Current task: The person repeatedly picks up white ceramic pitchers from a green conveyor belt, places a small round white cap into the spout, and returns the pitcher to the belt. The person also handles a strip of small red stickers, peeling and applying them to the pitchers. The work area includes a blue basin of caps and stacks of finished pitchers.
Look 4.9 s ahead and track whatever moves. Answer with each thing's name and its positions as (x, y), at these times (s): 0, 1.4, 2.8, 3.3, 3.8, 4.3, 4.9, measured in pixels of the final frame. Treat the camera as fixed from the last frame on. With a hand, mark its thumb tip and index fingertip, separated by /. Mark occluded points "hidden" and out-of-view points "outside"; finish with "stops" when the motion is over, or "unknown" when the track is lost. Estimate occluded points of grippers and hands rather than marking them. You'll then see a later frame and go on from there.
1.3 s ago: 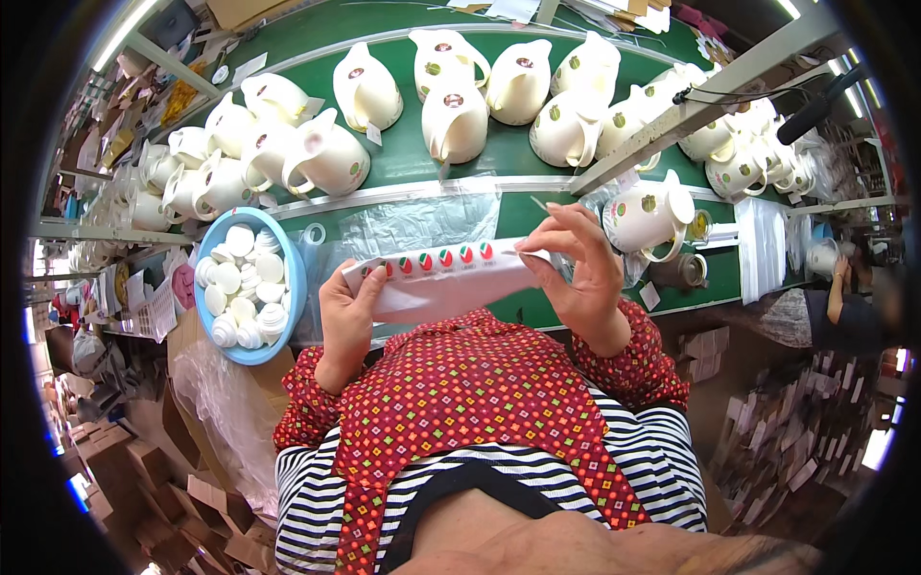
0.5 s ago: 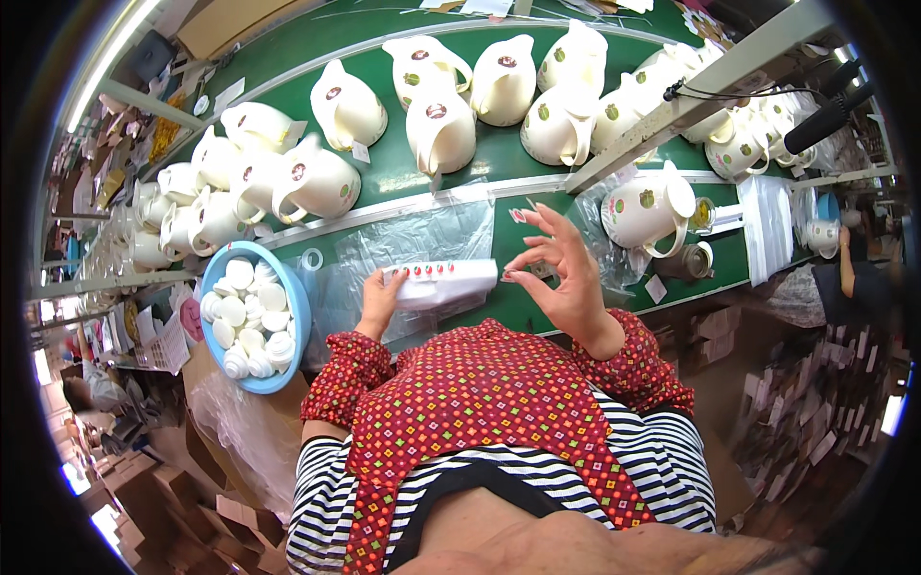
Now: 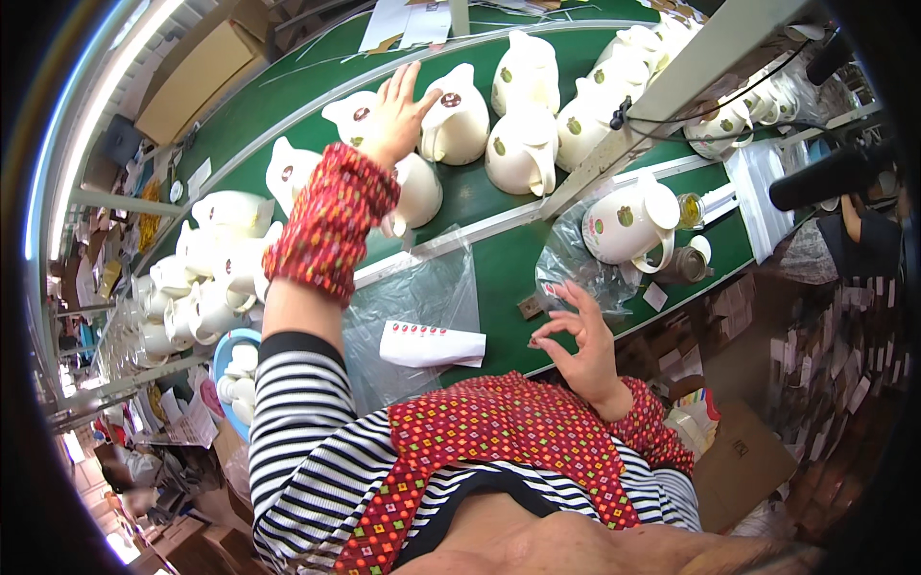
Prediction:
white pitcher with green decals: (455, 118) (473, 341) (489, 193) (479, 169) stops
white pitcher with green decals: (413, 191) (413, 191) (413, 191) (413, 191) (413, 191) (422, 284) (438, 355)
left hand: (412, 111)/(440, 90) (451, 277)/(461, 284) (493, 197)/(474, 178) (483, 191)/(478, 171) (352, 205)/(373, 179) (420, 229)/(401, 239) (417, 298)/(426, 301)
right hand: (541, 340)/(566, 282) (514, 416)/(521, 332) (555, 347)/(609, 276) (541, 351)/(584, 281) (556, 338)/(570, 292) (448, 431)/(418, 373) (451, 418)/(428, 361)

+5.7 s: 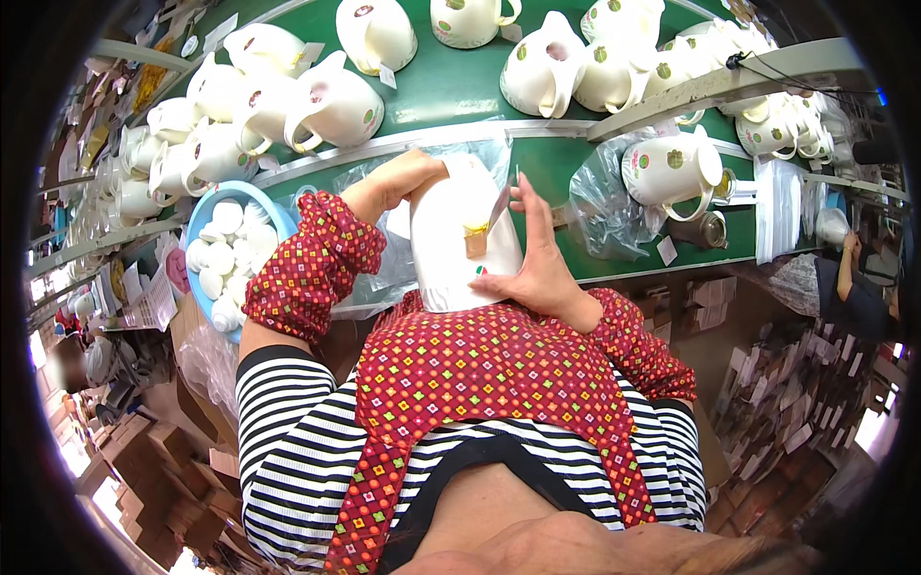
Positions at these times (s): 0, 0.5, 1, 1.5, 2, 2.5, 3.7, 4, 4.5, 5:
white sheet of red stickers: (400, 218) (400, 218) (400, 218) (400, 218) (400, 218) (400, 218) (400, 218) (436, 225) (456, 246) (443, 253)
white pitcher with green decals: (463, 234) (467, 73) (481, 68) stops
white pitcher with green decals: (469, 19) (469, 19) (474, 1) outside (467, 200) (455, 237) outside (489, 8) outside outside
left hand: (462, 165)/(456, 188) (485, 98)/(461, 77) (478, 14)/outside outside (472, 115)/(468, 137) (444, 158)/(451, 175) outside outside (431, 258)/(430, 208) (430, 269)/(417, 246)
right hand: (475, 282)/(518, 179) (521, 238)/(570, 165) (549, 216)/(559, 184) (585, 220)/(593, 203) (529, 254)/(517, 245) (494, 307)/(497, 291) (521, 234)/(529, 213) (468, 241)/(479, 210) (459, 241)/(462, 230) (478, 249)/(468, 235)

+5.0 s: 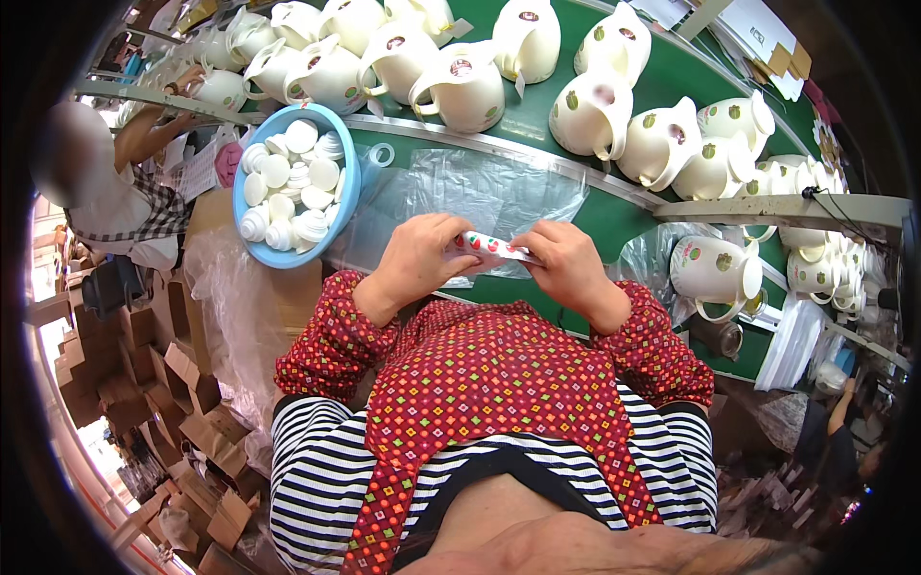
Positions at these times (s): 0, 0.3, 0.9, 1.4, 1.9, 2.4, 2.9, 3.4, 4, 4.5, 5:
white sheet of red stickers: (491, 252) (474, 247) (377, 217) (401, 219) (448, 221) (477, 161) stops
white pitcher with green decals: (527, 36) (527, 36) (527, 36) (527, 36) (527, 36) (527, 36) (539, 28) (487, 179) (462, 227) (465, 231) (544, 48)
left hand: (471, 262)/(469, 236) (443, 250)/(443, 238) (382, 191)/(393, 199) (404, 193)/(411, 202) (444, 192)/(450, 202) (490, 52)/(509, 24) (549, 7)/(549, 3) (511, 105)/(505, 126) (471, 154)/(474, 173) (475, 156)/(478, 177) (544, 27)/(542, 20)
right hand: (522, 263)/(519, 247) (501, 259)/(497, 223) (427, 215)/(423, 200) (437, 215)/(426, 159) (459, 215)/(456, 162) (528, 221)/(569, 173) (559, 239)/(613, 205) (500, 223)/(578, 130) (444, 274)/(477, 183) (454, 253)/(481, 179) (509, 259)/(612, 194)

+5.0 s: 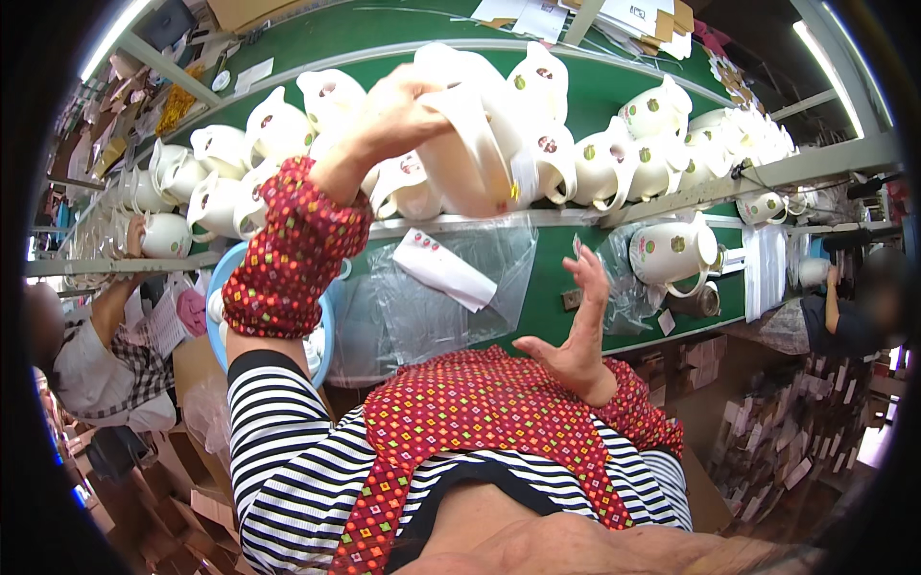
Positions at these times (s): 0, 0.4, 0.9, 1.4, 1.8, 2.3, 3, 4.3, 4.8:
white pitcher with green decals: (472, 132) (466, 82) (459, 95) stops
white pitcher with green decals: (407, 187) (407, 187) (407, 187) (436, 213) (448, 308) (447, 318) (447, 273) (455, 153) (455, 153)
white pitcher with green decals: (339, 164) (339, 164) (339, 164) (339, 164) (339, 164) (339, 164) (339, 164) (375, 182) (416, 315)
left hand: (471, 115)/(462, 103) (471, 88)/(465, 73) (380, 162)/(411, 155) (437, 165)/(421, 176) (452, 247)/(452, 261) (447, 259)/(447, 268) (447, 219)/(433, 228) (365, 170)/(360, 153) (411, 252)/(417, 261)
right hand: (512, 344)/(581, 260) (532, 316)/(589, 246) (527, 302)/(570, 237) (510, 317)/(523, 275) (478, 360)/(480, 296) (474, 367)/(470, 298) (478, 365)/(530, 279) (491, 342)/(492, 316) (445, 366)/(445, 353)

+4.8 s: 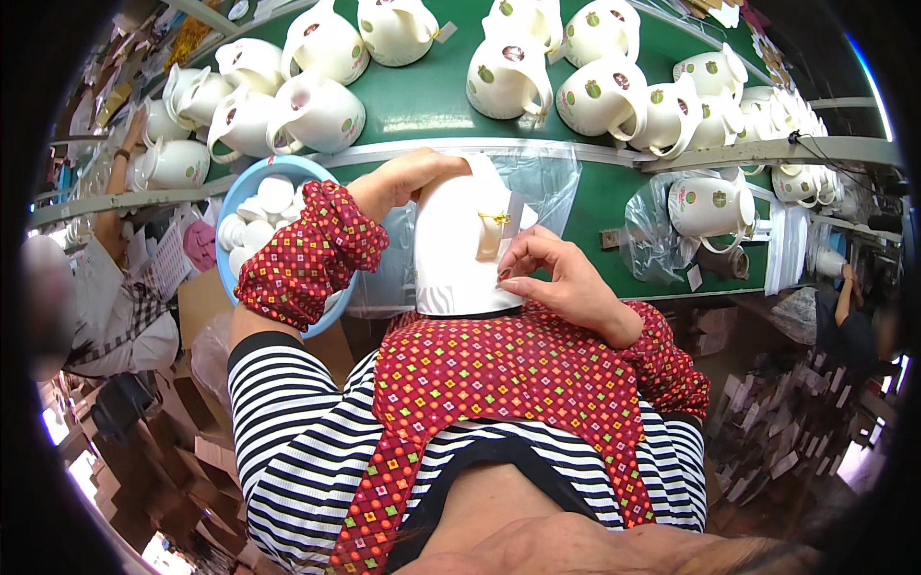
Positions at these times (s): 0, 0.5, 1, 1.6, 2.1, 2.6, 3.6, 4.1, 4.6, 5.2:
white sheet of red stickers: (502, 191) (497, 195) (492, 199) (469, 193) (485, 225) (497, 266) (511, 229) (515, 218) (509, 240) (503, 277)
white pitcher with green decals: (465, 234) (464, 237) (434, 120) (436, 68) stops
left hand: (467, 165)/(468, 177) (460, 175)/(460, 187) (438, 112)/(426, 97) (448, 165)/(443, 120) (469, 223)/(466, 209) (482, 232)/(482, 239) (486, 212)/(471, 164) (470, 199)/(459, 153) (476, 199)/(450, 160) (488, 228)/(473, 210)
right hand: (504, 286)/(504, 272) (483, 291)/(491, 265) (513, 228)/(528, 204) (482, 207)/(489, 179) (516, 226)/(511, 211) (515, 241)/(510, 218) (514, 212)/(513, 174) (498, 219)/(521, 175) (487, 235)/(495, 194) (494, 255)/(496, 220)

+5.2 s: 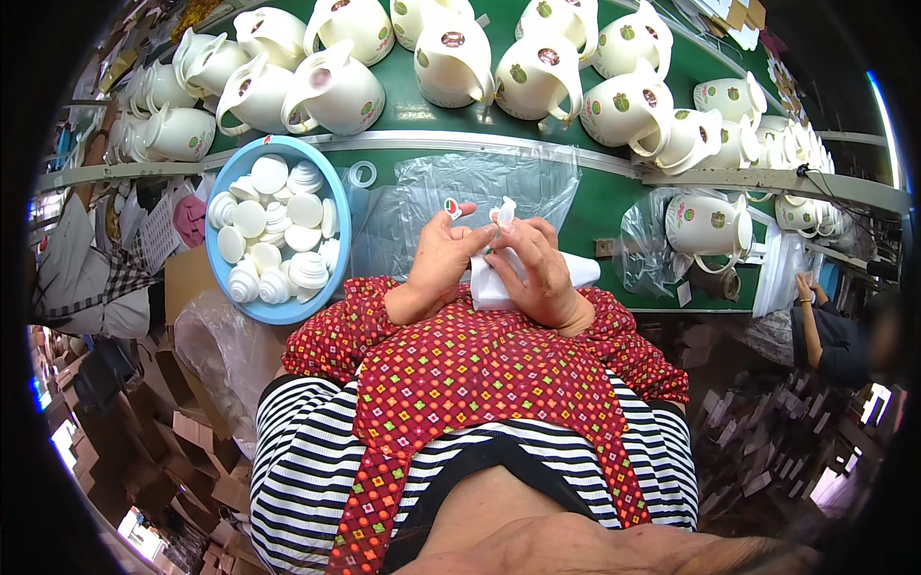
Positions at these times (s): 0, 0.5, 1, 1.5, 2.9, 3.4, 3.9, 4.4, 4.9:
white sheet of red stickers: (501, 280) (499, 279) (473, 227) stops
white pitcher with green decals: (426, 16) (426, 16) (426, 16) outside (482, 240) (484, 249) (471, 38) outside outside
left hand: (489, 229)/(475, 208) (491, 221)/(474, 201) (442, 198)/(426, 160) (413, 8)/outside (477, 157)/(493, 132) (473, 162)/(491, 135) outside outside (351, 3)/outside
right hand: (493, 257)/(501, 225) (495, 255)/(497, 224) (521, 227)/(563, 164) (551, 218)/(595, 163) (517, 307)/(582, 205) (505, 296)/(580, 206) (567, 293)/(656, 200) (585, 252)/(652, 199) (570, 229)/(628, 166)

